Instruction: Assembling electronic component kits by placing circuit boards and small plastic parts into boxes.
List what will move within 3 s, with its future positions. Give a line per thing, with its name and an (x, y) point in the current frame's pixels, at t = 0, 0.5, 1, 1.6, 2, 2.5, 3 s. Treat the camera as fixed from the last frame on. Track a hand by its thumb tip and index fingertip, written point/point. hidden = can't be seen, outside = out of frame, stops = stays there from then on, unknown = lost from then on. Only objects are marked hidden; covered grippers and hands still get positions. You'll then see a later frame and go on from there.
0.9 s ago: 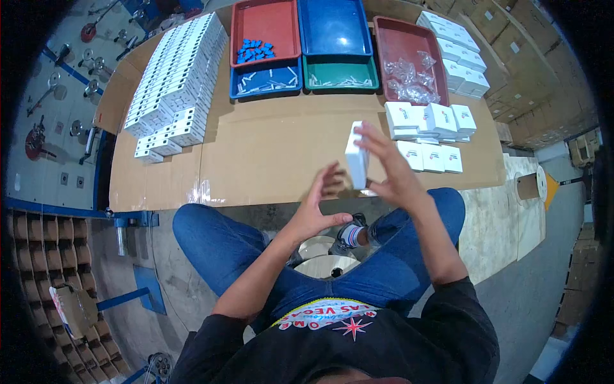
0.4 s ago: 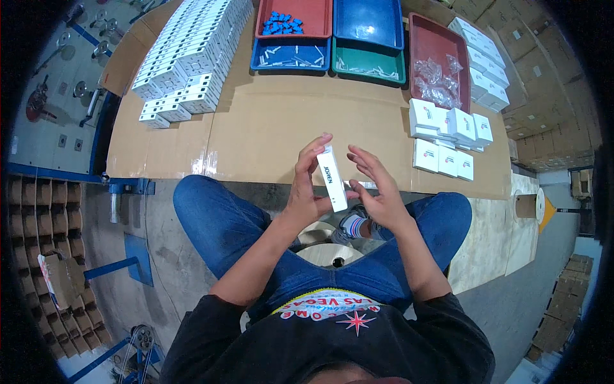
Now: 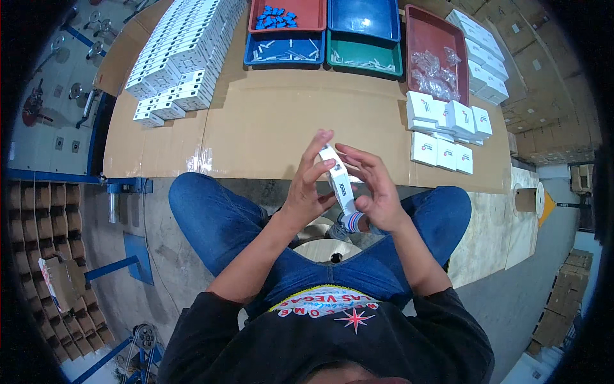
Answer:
small white cardboard box: (339, 180) (336, 171) (341, 174) (339, 172) (338, 173) (337, 174) (338, 164)
left hand: (352, 191)/(337, 159) (326, 157)/(342, 159) (330, 163)/(354, 168) (339, 175)/(352, 169) (338, 174)/(349, 167) (334, 173)/(351, 173) (353, 195)/(321, 138)
right hand: (358, 194)/(351, 153) (331, 204)/(334, 156) (333, 191)/(335, 156) (343, 191)/(335, 164) (344, 189)/(334, 165) (348, 187)/(334, 164) (351, 186)/(343, 141)

